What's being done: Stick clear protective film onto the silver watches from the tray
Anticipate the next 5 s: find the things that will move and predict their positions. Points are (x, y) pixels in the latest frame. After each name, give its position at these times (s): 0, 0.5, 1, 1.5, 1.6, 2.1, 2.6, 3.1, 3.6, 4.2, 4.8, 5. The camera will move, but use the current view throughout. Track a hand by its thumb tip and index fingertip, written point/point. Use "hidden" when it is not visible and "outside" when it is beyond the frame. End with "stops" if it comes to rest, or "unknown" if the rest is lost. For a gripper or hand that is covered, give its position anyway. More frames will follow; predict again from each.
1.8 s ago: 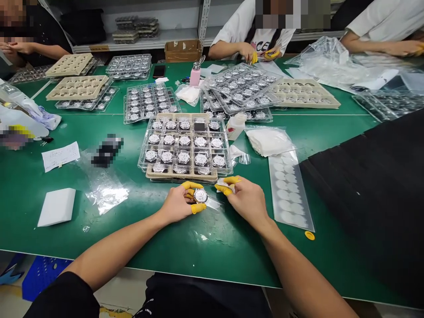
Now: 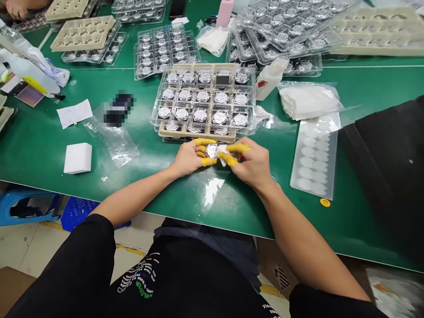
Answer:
silver watch: (212, 151) (214, 152) (217, 160) (214, 156) (212, 150) (214, 155) (214, 155) (214, 153) (214, 155) (214, 158) (222, 74) (218, 77)
small white wiping cloth: (223, 155) (241, 148) (246, 150) (246, 156) (246, 147) stops
left hand: (217, 164)/(215, 145) (216, 165)/(216, 145) (214, 170)/(221, 160) (216, 169)/(217, 148) (215, 166)/(214, 145) (215, 169)/(218, 151) (215, 170)/(218, 151) (215, 168)/(218, 149) (213, 170)/(219, 150) (214, 172)/(219, 154) (220, 165)/(219, 146) (220, 165)/(219, 146)
right hand: (218, 152)/(219, 153) (236, 144)/(239, 143) (234, 157)/(234, 154) (235, 156)/(232, 158) (239, 156)/(239, 159) (216, 156)/(217, 156) (216, 155)/(219, 155) (238, 139)/(236, 141) (210, 161)/(215, 156) (218, 152)/(221, 163) (226, 69)/(229, 69) (213, 76)/(219, 74)

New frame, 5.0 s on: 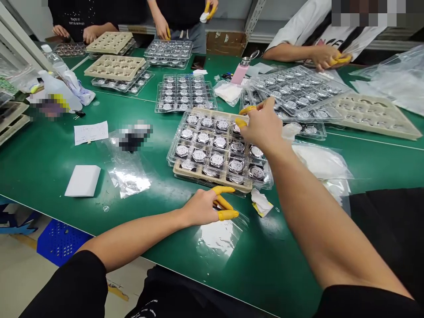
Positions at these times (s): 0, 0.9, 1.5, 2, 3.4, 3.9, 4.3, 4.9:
silver watch: (223, 125) (240, 205) (230, 199) (227, 200) (236, 220) (238, 222) (232, 204) (231, 206)
small white wiping cloth: (261, 201) (260, 200) (259, 199) (240, 201) hidden hidden (283, 212) (283, 212)
left hand: (237, 217)/(235, 193) (237, 222)/(233, 189) (232, 214)/(228, 191) (229, 216)/(228, 193) (232, 228)/(238, 216) (231, 229)/(237, 220) (232, 219)/(231, 197) (232, 221)/(232, 198)
right hand: (231, 124)/(237, 123) (235, 196)/(247, 186) (263, 198)/(263, 198) (232, 199)/(228, 199) (252, 216)/(244, 200) (246, 214)/(245, 215) (278, 203)/(277, 201) (233, 206)/(232, 206)

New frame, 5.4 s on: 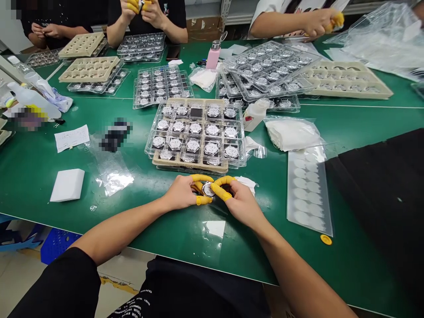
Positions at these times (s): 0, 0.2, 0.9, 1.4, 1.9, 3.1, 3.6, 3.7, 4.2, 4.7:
silver watch: (209, 189) (208, 188) (209, 188) (208, 187) (209, 189) (222, 185) (197, 116) (196, 112) stops
silver watch: (182, 110) (182, 110) (182, 110) (182, 110) (182, 110) (182, 110) (182, 110) (182, 110) (181, 114) (207, 188)
right hand: (212, 186)/(212, 188) (213, 188)/(213, 189) (217, 182)/(218, 180) (205, 190)/(210, 191) (210, 184)/(212, 196) (218, 183)/(222, 179) (193, 107)/(197, 105) (192, 109)/(196, 106) (181, 116)/(186, 112) (207, 188)/(219, 180)

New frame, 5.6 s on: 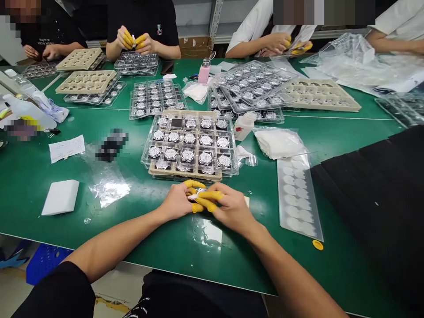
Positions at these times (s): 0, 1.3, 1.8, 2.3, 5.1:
silver watch: (200, 193) (196, 196) (196, 198) (197, 197) (220, 202)
small white wiping cloth: (195, 196) (195, 194) (193, 196) (194, 195) (233, 186)
left hand: (206, 209)/(204, 189) (206, 211)/(206, 189) (206, 210)/(207, 190) (207, 211)/(208, 191) (225, 220)/(222, 195)
right hand: (208, 197)/(204, 197) (206, 195)/(202, 195) (206, 195)/(202, 196) (209, 194)/(205, 194) (366, 172)/(340, 174)

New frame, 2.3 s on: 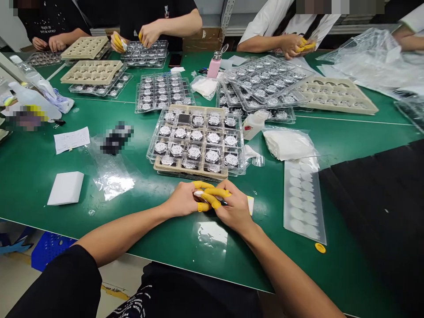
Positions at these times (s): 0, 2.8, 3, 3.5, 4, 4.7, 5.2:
silver watch: (202, 196) (224, 200) (222, 204) (222, 219) (209, 208) (204, 188) (206, 193)
small white wiping cloth: (199, 193) (239, 185) stops
clear sheet of round films: hidden (363, 186) (400, 193) (253, 191) (231, 244) (199, 238) (199, 238)
left hand: (212, 211)/(214, 190) (230, 221)/(228, 195) (223, 227)/(223, 198) (220, 237)/(230, 215) (212, 226)/(215, 202) (211, 206)/(206, 181) (211, 209)/(210, 187)
right hand: (215, 193)/(211, 193) (382, 180)/(352, 180) outside (258, 203)/(234, 190) (226, 192)/(222, 175) (218, 195)/(217, 189) (226, 194)/(219, 193)

